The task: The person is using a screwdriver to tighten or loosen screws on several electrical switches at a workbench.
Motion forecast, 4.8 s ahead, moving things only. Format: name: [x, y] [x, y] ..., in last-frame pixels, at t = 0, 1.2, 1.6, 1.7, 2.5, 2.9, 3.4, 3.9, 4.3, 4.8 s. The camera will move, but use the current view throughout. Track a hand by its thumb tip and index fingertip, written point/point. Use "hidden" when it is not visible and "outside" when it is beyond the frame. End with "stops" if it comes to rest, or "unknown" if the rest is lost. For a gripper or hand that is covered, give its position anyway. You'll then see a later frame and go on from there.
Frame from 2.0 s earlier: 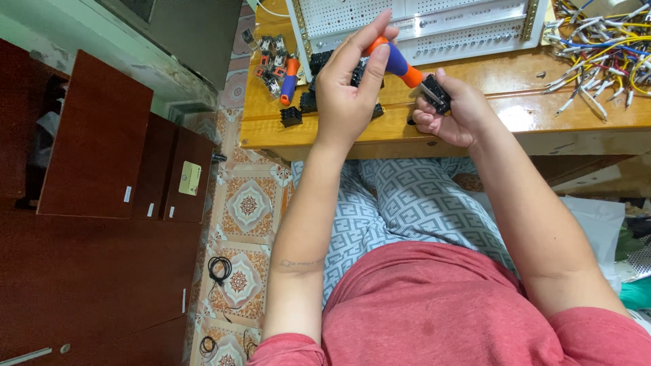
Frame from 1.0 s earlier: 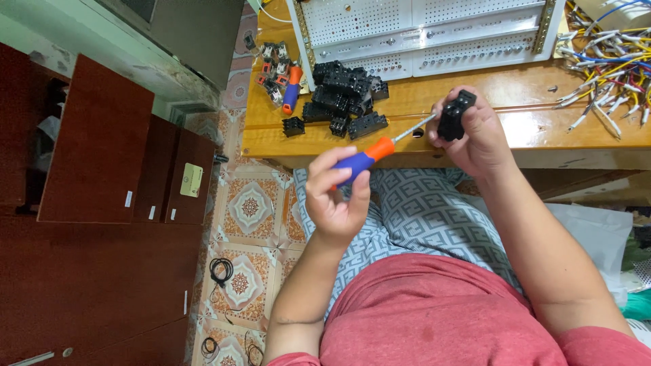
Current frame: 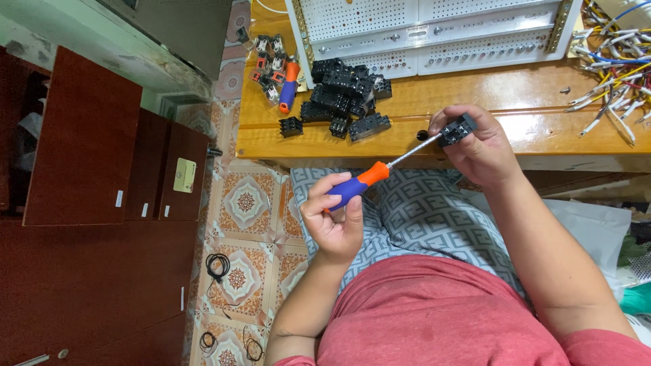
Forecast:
orange and blue screwdriver: [375, 174] [375, 179] [373, 185] [375, 184] [375, 183] [367, 181] [368, 179] [365, 180] [372, 183] [408, 160]
black relay socket block: [457, 130] [458, 136] [453, 141] [455, 140] [453, 139] [445, 145] [447, 145] [444, 149] [452, 142] [449, 81]
left hand: [355, 197]/[335, 199] [351, 203]/[332, 164] [338, 201]/[343, 173] [336, 201]/[348, 176] [334, 194]/[336, 165] [340, 197]/[328, 168] [348, 199]/[334, 170] [336, 192]/[328, 175] [339, 194]/[348, 174] [390, 188]/[396, 179]
right hand: [463, 135]/[448, 107] [464, 147]/[446, 124] [460, 152]/[443, 129] [461, 152]/[443, 128] [457, 153]/[440, 130] [450, 159]/[433, 135] [451, 160]/[434, 136] [450, 164]/[432, 140] [461, 155]/[440, 133] [481, 43]/[436, 79]

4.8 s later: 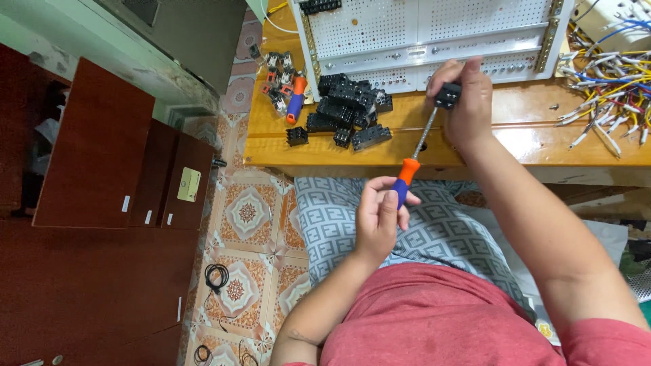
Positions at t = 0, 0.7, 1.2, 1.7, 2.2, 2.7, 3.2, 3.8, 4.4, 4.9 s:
orange and blue screwdriver: [409, 169] [416, 171] [418, 171] [413, 165] [409, 159] [404, 155] [400, 150] [406, 145] stops
black relay socket block: [448, 96] [458, 102] [459, 101] [461, 98] [463, 95] [460, 93] [461, 88] [467, 84] stops
left hand: [392, 194]/[398, 186] [390, 180]/[420, 186] [402, 181]/[409, 173] [401, 183]/[390, 168] [405, 183]/[388, 171] [402, 171]/[385, 162] [394, 162]/[375, 147] [378, 154]/[385, 138] [375, 151]/[387, 132] [399, 159]/[384, 140]
right hand: [475, 62]/[435, 94] [495, 73]/[441, 102] [495, 70]/[442, 101] [498, 70]/[445, 99] [501, 66]/[449, 94] [501, 64]/[445, 92] [508, 64]/[449, 85] [517, 60]/[458, 79] [510, 61]/[452, 78] [511, 60]/[454, 79]

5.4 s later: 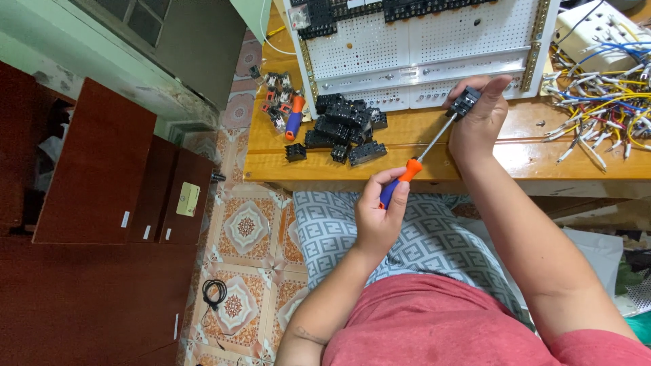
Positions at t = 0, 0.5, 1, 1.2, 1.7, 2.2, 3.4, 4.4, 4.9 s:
left hand: [403, 183]/[401, 169] [403, 184]/[402, 171] [408, 188]/[392, 174] [391, 180]/[400, 169] [403, 184]/[394, 168] [410, 189]/[389, 167] [404, 187]/[391, 174] [387, 177]/[403, 169] [389, 178]/[391, 165]
right hand: [511, 83]/[454, 96] [506, 86]/[452, 97] [512, 92]/[453, 104] [512, 94]/[454, 104] [509, 92]/[452, 104] [506, 93]/[451, 107] stops

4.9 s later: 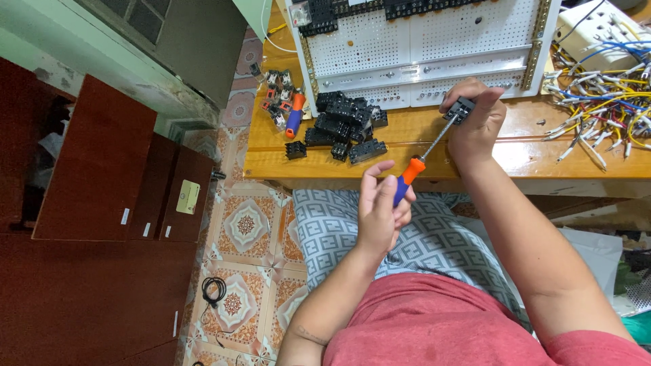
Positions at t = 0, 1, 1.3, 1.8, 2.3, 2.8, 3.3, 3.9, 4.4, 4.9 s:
left hand: [390, 176]/[392, 163] [400, 181]/[387, 163] [384, 175]/[395, 163] [391, 177]/[397, 163] [392, 182]/[399, 166] [411, 187]/[401, 170] [405, 183]/[404, 169] [385, 174]/[404, 169] [390, 179]/[391, 165] [403, 185]/[405, 165]
right hand: [506, 92]/[449, 107] [497, 93]/[444, 108] [492, 94]/[442, 110] [494, 94]/[442, 108] [494, 94]/[442, 108] [495, 93]/[441, 110] [504, 89]/[450, 102] [499, 95]/[445, 107] stops

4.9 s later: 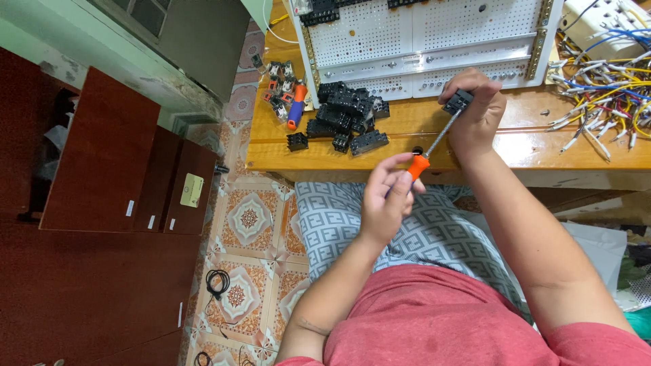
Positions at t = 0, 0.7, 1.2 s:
left hand: [406, 176]/[409, 156] [409, 171]/[414, 152] [393, 165]/[409, 149]

